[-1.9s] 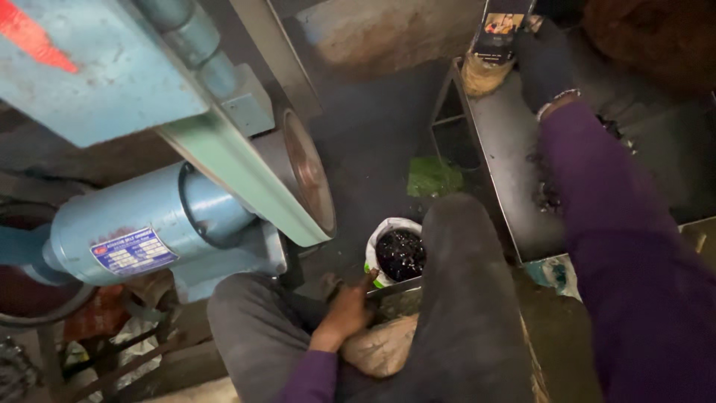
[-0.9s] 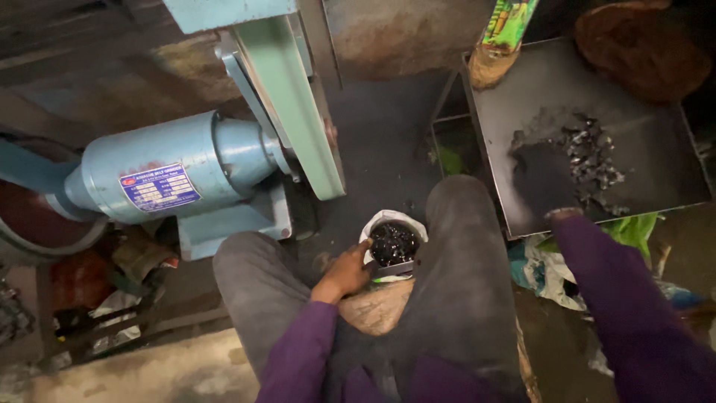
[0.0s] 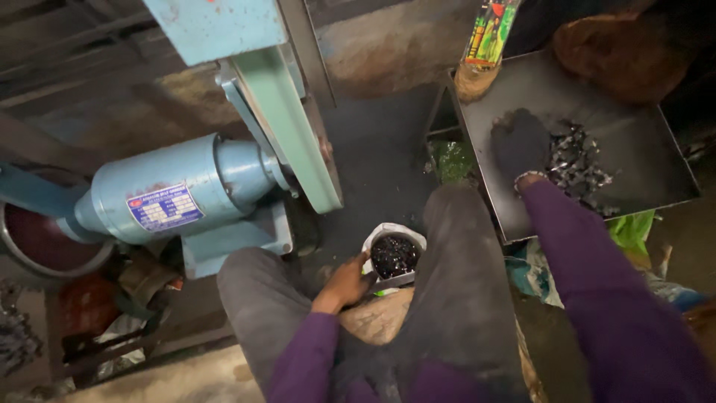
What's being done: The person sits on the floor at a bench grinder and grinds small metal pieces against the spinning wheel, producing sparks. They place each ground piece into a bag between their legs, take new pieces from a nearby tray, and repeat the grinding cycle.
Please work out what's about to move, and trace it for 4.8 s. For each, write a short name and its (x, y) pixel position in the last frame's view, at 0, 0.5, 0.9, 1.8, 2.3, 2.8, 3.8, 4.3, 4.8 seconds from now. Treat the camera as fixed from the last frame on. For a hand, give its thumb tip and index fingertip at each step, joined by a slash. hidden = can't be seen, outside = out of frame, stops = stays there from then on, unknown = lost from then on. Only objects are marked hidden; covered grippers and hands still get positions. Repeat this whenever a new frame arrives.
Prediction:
small dark metal piece: hidden hidden hidden hidden hidden (343, 246) (345, 218) (344, 214) (355, 228)
left hand: (374, 275)/(368, 251) (369, 283)/(372, 251) (372, 284)/(373, 254) (375, 281)/(374, 252) (378, 271)/(372, 248) (342, 240)/(341, 228) (339, 224)/(352, 216) (340, 225)/(348, 210) (344, 253)/(343, 223)
right hand: (495, 121)/(508, 114) (468, 39)/(517, 26) (470, 37)/(513, 24) (512, 99)/(526, 93) (487, 142)/(492, 138) (353, 251)/(349, 256) (352, 223)/(348, 233) (348, 221)/(342, 227) (354, 247)/(349, 218)

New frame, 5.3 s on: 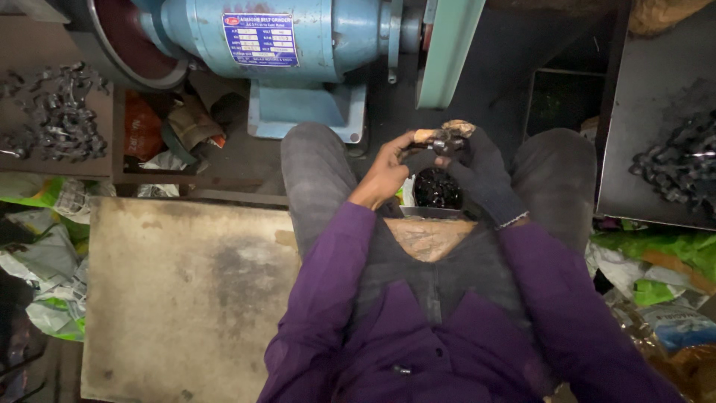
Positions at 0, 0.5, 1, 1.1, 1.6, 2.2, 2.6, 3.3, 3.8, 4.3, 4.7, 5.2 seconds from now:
small dark metal piece: (444, 144) (433, 140) (436, 126) (434, 121) (431, 148) (440, 126) (431, 126) (466, 117) (476, 148) hidden hidden hidden
left hand: (418, 169)/(433, 137) (421, 158)/(431, 134) (419, 139)/(437, 123) (421, 133)/(439, 119) (414, 151)/(424, 134) (428, 151)/(437, 122) (418, 138)/(429, 127) (442, 144)/(454, 120) (442, 179)/(461, 144) (426, 200)/(444, 173) (416, 203)/(433, 177) (413, 181)/(436, 157)
right hand: (439, 160)/(447, 128) (444, 155)/(429, 152) (443, 128)/(432, 131) (443, 123)/(432, 125) (433, 154)/(435, 140) (445, 135)/(440, 134) (422, 150)/(424, 149) (483, 106)/(471, 106) (488, 164)/(502, 150) outside outside (643, 127)/(660, 118)

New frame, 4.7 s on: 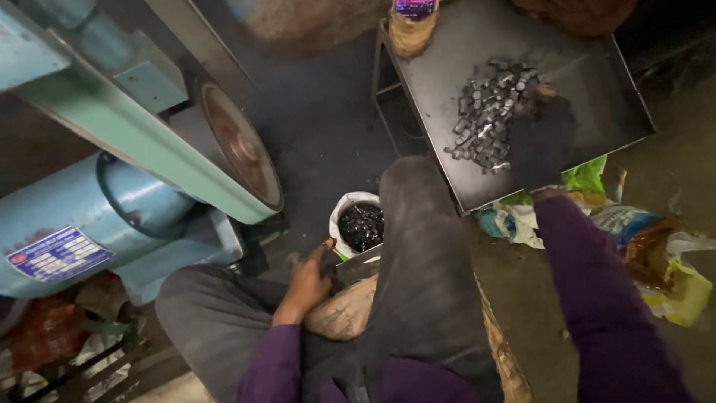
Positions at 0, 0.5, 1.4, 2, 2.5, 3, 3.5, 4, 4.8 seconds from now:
small dark metal piece: hidden hidden (287, 250) (294, 205) (293, 220) (293, 231) (286, 217) (292, 238) (292, 214)
left hand: (328, 273)/(329, 241) (313, 256)/(320, 224) (285, 248)/(287, 231) (297, 232)/(300, 214) (291, 228)/(296, 214) (286, 223)/(298, 222) (278, 219)/(296, 210) (292, 236)/(285, 215) (293, 227)/(295, 217)
right hand: (517, 112)/(531, 100) (455, 123)/(462, 109) (294, 261)/(290, 265) (292, 219)/(291, 223) (298, 240)/(294, 232) (293, 238)/(287, 246) (292, 214)/(287, 222) (298, 230)/(294, 231) (297, 231)/(301, 239)

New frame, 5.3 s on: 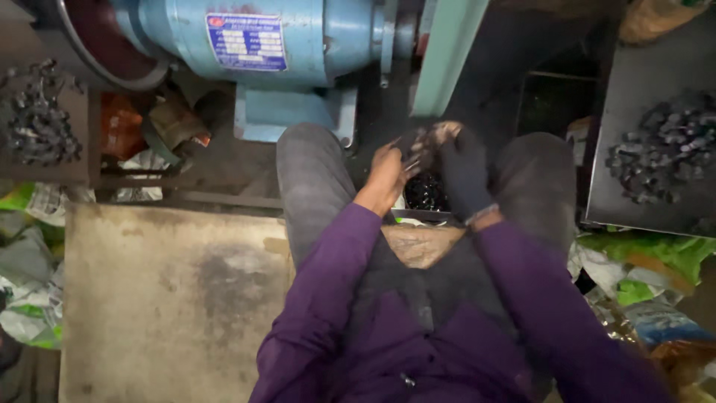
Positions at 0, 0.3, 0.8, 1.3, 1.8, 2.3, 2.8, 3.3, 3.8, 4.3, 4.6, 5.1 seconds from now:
small dark metal piece: (426, 139) (457, 139) hidden hidden hidden hidden hidden hidden hidden hidden hidden hidden
small dark metal piece: hidden hidden hidden (463, 143) (423, 136) (433, 136) (433, 130) (424, 146) (440, 124) (423, 136) (424, 147) (460, 135)
left hand: (408, 152)/(420, 128) (430, 176)/(448, 152) (442, 209)/(467, 185) (432, 158)/(439, 140) (404, 161)/(411, 138) (409, 165)/(421, 136) (417, 138)/(434, 130) (408, 157)/(420, 135) (431, 146)/(441, 125) (412, 149)/(422, 135) (412, 139)/(423, 136) (428, 163)/(441, 146)
right hand: (439, 132)/(435, 130) (485, 124)/(478, 126) (616, 157)/(626, 149) (485, 152)/(489, 142) (426, 155)/(418, 161) (434, 148)/(434, 143) (438, 133)/(430, 140) (428, 163)/(427, 150) (448, 129)/(438, 131) (425, 146)/(421, 157) (417, 159)/(421, 159) (477, 126)/(475, 123)

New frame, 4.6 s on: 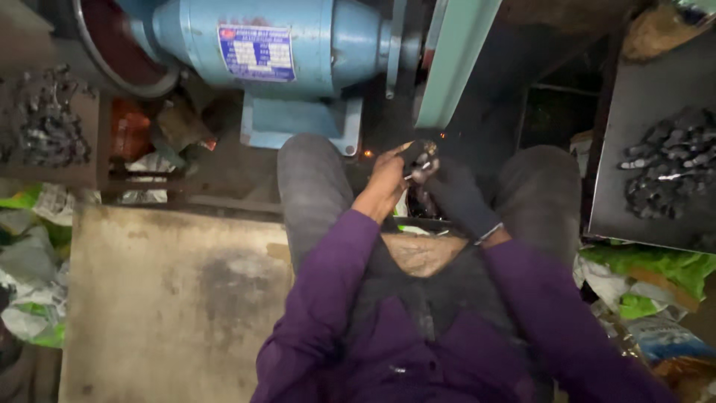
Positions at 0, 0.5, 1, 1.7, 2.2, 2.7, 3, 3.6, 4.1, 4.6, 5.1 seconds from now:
small dark metal piece: (426, 157) (462, 145) hidden hidden hidden hidden hidden hidden hidden hidden hidden
small dark metal piece: hidden hidden hidden (430, 145) (439, 143) (435, 143) (432, 149) (444, 141) (426, 139) (446, 134) hidden
left hand: (415, 149)/(426, 145) (430, 172)/(444, 156) (429, 198)/(442, 175) (412, 162)/(420, 149) (415, 171)/(419, 146) (426, 144)/(442, 141) (416, 165)/(426, 148) (429, 161)/(439, 137) (416, 149)/(423, 149) (429, 160)/(437, 138) (446, 255)/(486, 236)
right hand: (419, 169)/(424, 169) (479, 137)/(478, 134) (617, 143)/(617, 136) (430, 161)/(422, 165) (438, 158)/(434, 148) (436, 148)/(428, 148) (438, 165)/(438, 156) (450, 144)/(442, 148) (423, 157)/(419, 161) (458, 129)/(448, 131) (628, 143)/(640, 126)

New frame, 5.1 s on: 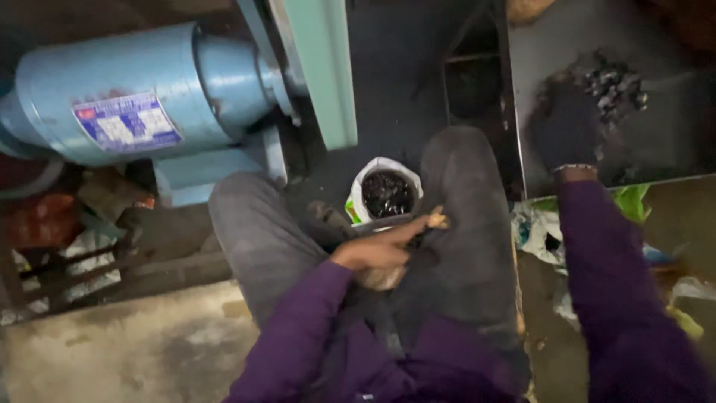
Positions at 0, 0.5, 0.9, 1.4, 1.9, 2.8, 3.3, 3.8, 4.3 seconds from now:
small dark metal piece: hidden (371, 165) (355, 152) (356, 150) (353, 150) (362, 149) (351, 151) (370, 137) hidden
left hand: (404, 256)/(435, 227) (356, 175)/(358, 154) (344, 185)/(345, 163) (350, 176)/(352, 149) (345, 157)/(362, 147) (357, 167)/(364, 149) (344, 166)/(351, 151) (357, 167)/(361, 145) (375, 228)/(380, 200)
right hand: (534, 104)/(540, 86) (383, 166)/(384, 159) (361, 177)/(354, 177) (363, 167)/(360, 155) (359, 148)/(352, 154) (371, 160)/(370, 161) (356, 169)/(352, 174) (376, 133)/(367, 136) (547, 84)/(557, 77)

